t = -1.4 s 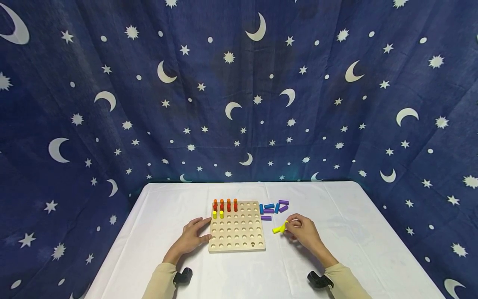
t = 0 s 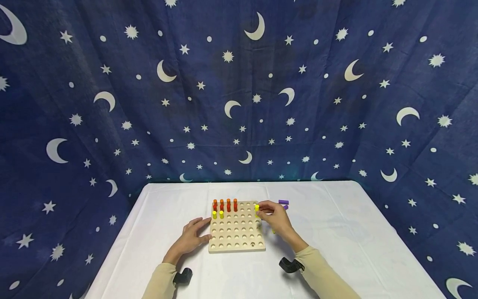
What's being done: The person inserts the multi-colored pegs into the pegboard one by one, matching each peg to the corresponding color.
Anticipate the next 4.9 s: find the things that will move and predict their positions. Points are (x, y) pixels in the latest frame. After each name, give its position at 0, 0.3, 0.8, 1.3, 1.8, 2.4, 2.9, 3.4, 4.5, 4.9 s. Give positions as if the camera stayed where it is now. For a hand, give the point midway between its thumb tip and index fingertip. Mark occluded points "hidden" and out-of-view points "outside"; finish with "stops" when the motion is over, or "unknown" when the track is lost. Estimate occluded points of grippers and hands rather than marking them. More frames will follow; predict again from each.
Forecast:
yellow peg: (257, 208) (249, 209) (242, 210) (236, 211) (230, 211) (229, 212) stops
right hand: (258, 211) (250, 212) (243, 212) (236, 213) (231, 212) (230, 214) (230, 215) (237, 214) (273, 225) (281, 226)

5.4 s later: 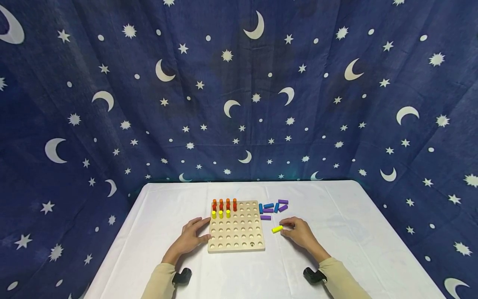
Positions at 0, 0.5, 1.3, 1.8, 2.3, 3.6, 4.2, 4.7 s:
yellow peg: (277, 229) (279, 227) (278, 221) (265, 214) (253, 212) (236, 211) stops
right hand: (283, 230) (285, 228) (281, 219) (268, 214) (254, 210) (237, 212) stops

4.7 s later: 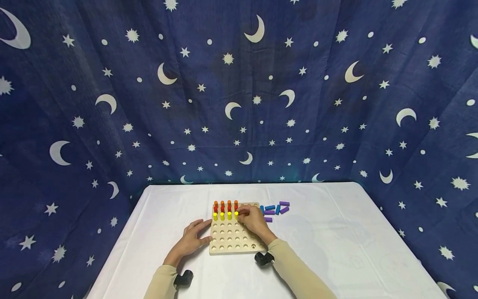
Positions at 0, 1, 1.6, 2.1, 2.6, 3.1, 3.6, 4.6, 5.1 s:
purple peg: (285, 210) (285, 210) (285, 210) (285, 210) (285, 210) (284, 210) (286, 212) (281, 209) (272, 207)
right hand: (239, 216) (258, 205) (277, 204) (285, 204) (288, 207) (289, 212) (292, 213) (282, 209) (273, 207)

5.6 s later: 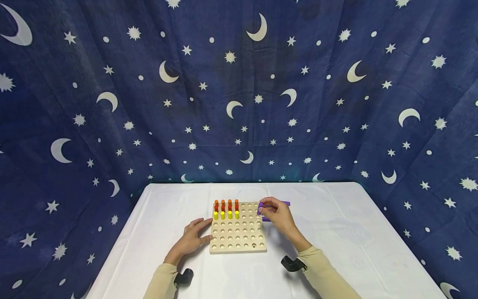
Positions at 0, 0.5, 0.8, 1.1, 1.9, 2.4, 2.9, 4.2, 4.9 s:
purple peg: (260, 208) (245, 216) (234, 217) (227, 219) (216, 219) stops
right hand: (261, 208) (245, 216) (234, 218) (227, 219) (216, 223) (215, 223) (216, 223) (244, 209) (265, 202)

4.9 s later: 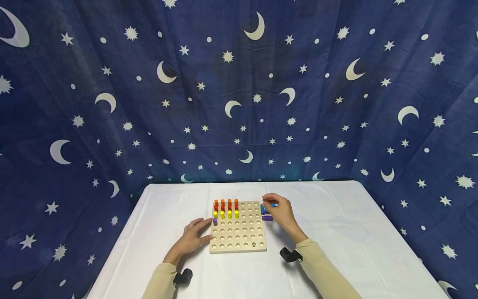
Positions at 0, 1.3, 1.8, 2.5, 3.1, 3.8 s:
right hand: (265, 201) (295, 197) (292, 202) (294, 203) (297, 200) (289, 201)

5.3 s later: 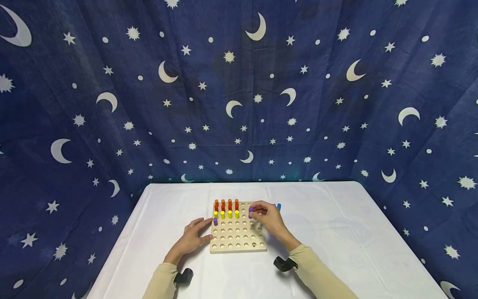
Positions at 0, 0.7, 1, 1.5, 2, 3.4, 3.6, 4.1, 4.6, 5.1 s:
purple peg: (251, 212) (234, 217) (228, 219) (223, 219) stops
right hand: (251, 212) (233, 219) (227, 221) (223, 221) (223, 221) (224, 221) (226, 219) (242, 212) (265, 210) (273, 214)

